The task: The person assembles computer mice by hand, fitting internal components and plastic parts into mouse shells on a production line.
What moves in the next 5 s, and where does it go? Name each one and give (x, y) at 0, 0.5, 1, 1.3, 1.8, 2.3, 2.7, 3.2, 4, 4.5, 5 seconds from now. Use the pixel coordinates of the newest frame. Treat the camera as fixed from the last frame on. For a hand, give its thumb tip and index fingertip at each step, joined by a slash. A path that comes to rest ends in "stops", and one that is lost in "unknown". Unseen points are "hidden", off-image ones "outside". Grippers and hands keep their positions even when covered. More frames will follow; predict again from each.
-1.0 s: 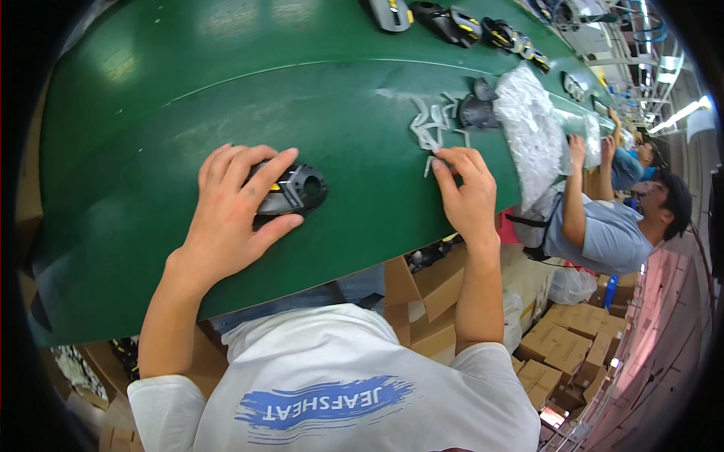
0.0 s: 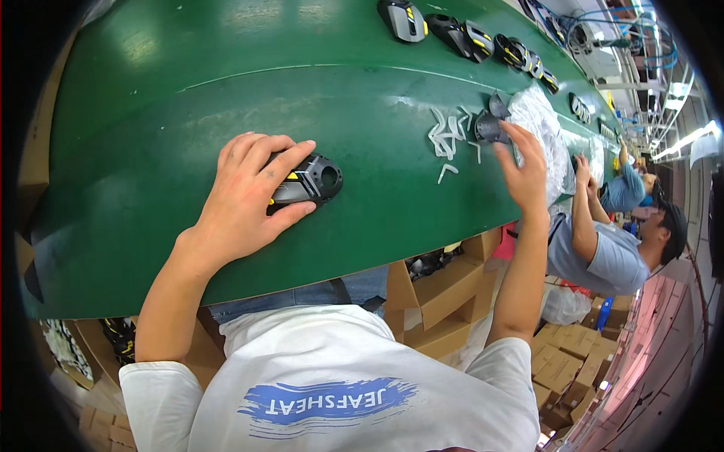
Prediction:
black and gray mouse shell with yellow buttons: (299, 182) (292, 190) (292, 190) (292, 190) (309, 202) (299, 157) (283, 168) (295, 155) (254, 215) (112, 365) hidden
gray plastic palm cover: (489, 128) (437, 198) (405, 203) (384, 207) (333, 196) (330, 153) (329, 148) (328, 138) (288, 212) (105, 357) hidden
left hand: (296, 206)/(309, 146) (326, 231)/(332, 160) (330, 265)/(319, 250) (307, 242)/(325, 173) (297, 221)/(324, 165) (296, 178)/(302, 103) (295, 177)/(290, 102) (290, 180)/(301, 126) (266, 260)/(244, 165) (112, 371)/(105, 368) (77, 264)/(60, 248)
right hand: (504, 144)/(505, 128) (455, 217)/(448, 184) (332, 250)/(316, 233) (366, 234)/(371, 181) (328, 222)/(329, 179) (337, 176)/(321, 126) outside (321, 138)/(293, 100) (285, 230)/(259, 179) (470, 162)/(479, 147) (441, 172)/(442, 148)

